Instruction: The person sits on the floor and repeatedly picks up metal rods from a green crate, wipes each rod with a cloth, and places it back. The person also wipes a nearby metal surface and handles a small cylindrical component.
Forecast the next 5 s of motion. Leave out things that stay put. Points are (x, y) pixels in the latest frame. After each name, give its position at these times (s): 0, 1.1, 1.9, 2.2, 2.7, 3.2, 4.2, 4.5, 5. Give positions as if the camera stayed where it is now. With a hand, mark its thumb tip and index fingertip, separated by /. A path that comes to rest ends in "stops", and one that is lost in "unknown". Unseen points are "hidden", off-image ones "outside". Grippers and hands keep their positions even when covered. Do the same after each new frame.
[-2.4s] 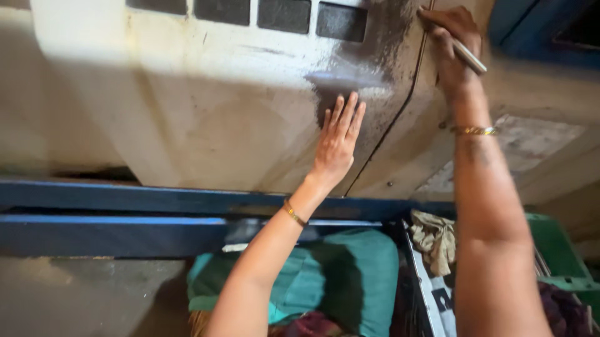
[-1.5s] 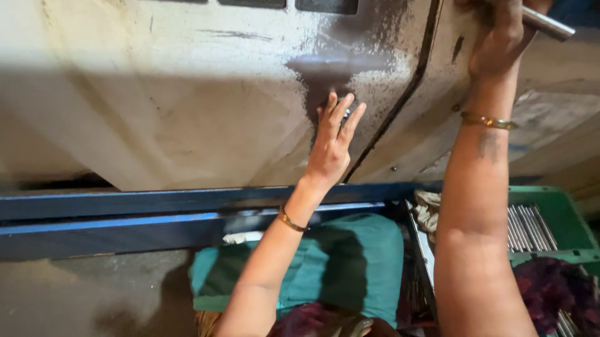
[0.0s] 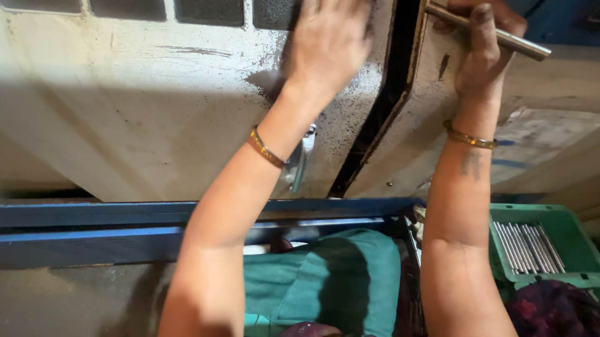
beige sliding machine door with metal handle: (225, 98) (218, 100) (166, 119) (109, 114) (56, 126) (58, 129) stops
steel rod: (487, 31) (501, 34) (479, 19) (460, 44) (282, 66) (247, 59) (238, 42) (241, 42) (232, 41)
shiny machined steel rod: hidden hidden hidden hidden (223, 42) (230, 44) (252, 62) (243, 55) (231, 59)
left hand: (374, 23)/outside (373, 99)/(366, 52) (251, 120)/(292, 89) (191, 122)/(214, 90) (128, 135)/(147, 103) (122, 140)/(137, 115) (124, 132)/(137, 107) stops
right hand: (485, 11)/(452, 10) (485, 16)/(481, 3) (505, 15)/(471, 11) (454, 36)/(427, 29) (259, 44)/(254, 41) (235, 30)/(228, 25) (250, 23)/(243, 41) (224, 41)/(258, 25) (207, 53)/(251, 24)

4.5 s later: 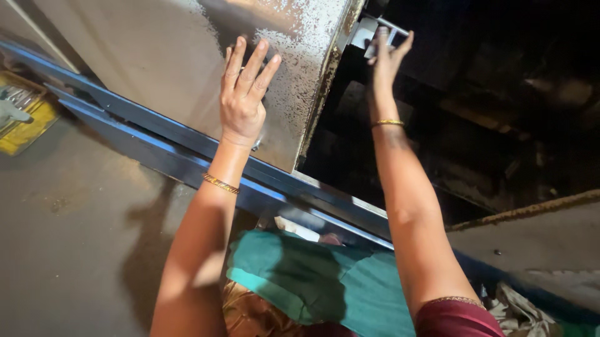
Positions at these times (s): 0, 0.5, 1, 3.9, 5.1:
beige sliding machine door with metal handle: (206, 61) (206, 61) (206, 61) (202, 77) hidden
shiny machined steel rod: (387, 40) (374, 41) (373, 42) outside outside
left hand: (253, 76)/(280, 56) (253, 76)/(277, 56) (249, 76)/(275, 56) (243, 91)/(243, 50) (418, 210)/(473, 149)
right hand: (378, 20)/(419, 13) (354, 27)/(413, 10) (351, 27)/(411, 8) outside outside

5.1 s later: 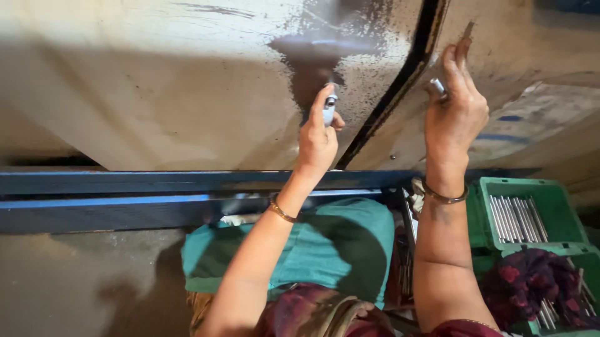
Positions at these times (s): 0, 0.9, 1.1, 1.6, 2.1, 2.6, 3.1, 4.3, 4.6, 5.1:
beige sliding machine door with metal handle: (230, 70) (223, 130) stops
shiny machined steel rod: (441, 91) hidden hidden (329, 220) (343, 243) (340, 241) (339, 244) (411, 251) (343, 255) (331, 247)
small black U-shaped gauge: (436, 271) (436, 271) (436, 271) (436, 271) (436, 271) (436, 271) (436, 271) (408, 256) (332, 243) (308, 241)
left hand: (325, 125)/(328, 87) (297, 197)/(301, 173) (296, 218)/(309, 206) (323, 220)/(319, 197) (355, 254)/(345, 237) (345, 239)/(336, 241) (335, 233)/(338, 234) (341, 247)/(349, 240) (318, 228)/(335, 231) (310, 216)/(316, 232)
right hand: (433, 86)/(449, 47) (578, 168)/(590, 159) (433, 190)/(439, 184) (328, 225)/(323, 214) (330, 243)/(329, 235) (328, 245)/(325, 244) (328, 246)/(326, 243) (399, 259)/(408, 252) (341, 257)/(345, 246) (328, 254)/(328, 242)

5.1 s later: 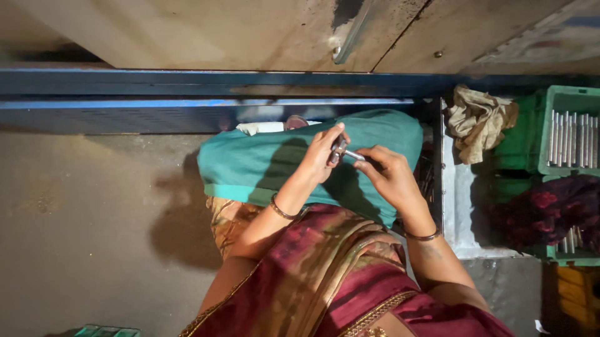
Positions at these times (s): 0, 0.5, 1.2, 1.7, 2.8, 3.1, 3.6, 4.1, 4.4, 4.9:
shiny machined steel rod: (359, 157) (354, 158) (357, 153) (352, 155) (424, 151) (476, 173) (536, 157) (542, 133) (539, 131) hidden
small black U-shaped gauge: (337, 151) (338, 150) (336, 145) (338, 148) (404, 160) (460, 181) (464, 186) stops
left hand: (339, 125)/(344, 142) (340, 126)/(345, 143) (336, 121)/(341, 137) (339, 123)/(344, 140) (395, 145)/(398, 139) (411, 168)/(418, 158) (413, 162)/(419, 160) stops
right hand: (356, 164)/(356, 152) (349, 163)/(350, 153) (350, 162)/(355, 153) (352, 157)/(350, 155) (406, 162)/(415, 154) (458, 179)/(469, 177) (530, 159)/(529, 159) (534, 129)/(537, 124) (528, 127)/(524, 128) (558, 101)/(582, 85)

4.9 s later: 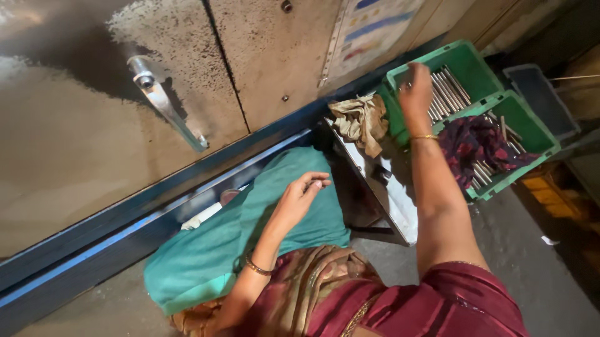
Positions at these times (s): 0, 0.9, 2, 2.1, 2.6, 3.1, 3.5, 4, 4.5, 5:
beige rag: (360, 121) (367, 130) (344, 113) (314, 141) (295, 178) (255, 180) (277, 184) (327, 150) (361, 121) (356, 122)
left hand: (320, 182)/(326, 176) (314, 183)/(321, 176) (305, 177)/(299, 156) (298, 171)/(289, 147) (292, 169)/(293, 168) (254, 172)/(248, 159) (281, 175)/(258, 151) (276, 172)/(269, 156) (277, 172)/(273, 159) (280, 174)/(277, 159)
right hand: (402, 77)/(406, 60) (348, 118)/(355, 112) (365, 95)/(356, 87) (345, 125)/(328, 115) (299, 165)/(288, 172) (306, 138)/(293, 132) (289, 175)/(277, 160) (341, 124)/(333, 123) (359, 105)/(365, 107) (397, 110)/(409, 97)

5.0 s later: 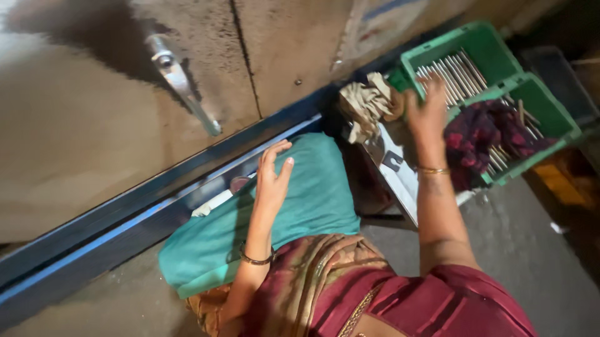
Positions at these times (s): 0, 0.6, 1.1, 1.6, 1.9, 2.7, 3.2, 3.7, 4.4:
dark purple cloth with red flowers: (486, 136) (429, 110) (317, 166) (305, 162) (294, 167) (308, 175) (301, 188) (280, 179) (275, 170)
dull steel rod: hidden hidden hidden hidden hidden (319, 152) (307, 150) (297, 157) (257, 165)
left hand: (291, 160)/(288, 145) (329, 185)/(317, 148) (315, 171)/(307, 151) (299, 162)/(289, 141) (281, 152)/(277, 140) (298, 167)/(300, 143) (314, 160)/(305, 165) (255, 146)/(271, 152) (235, 149)/(252, 151)
right hand: (408, 95)/(421, 82) (445, 112)/(450, 107) (466, 111)/(470, 108) (464, 114)/(471, 106) (467, 115)/(471, 109) (326, 145)/(322, 119) (310, 135)/(318, 107) (314, 144)/(326, 122) (289, 186)/(287, 169)

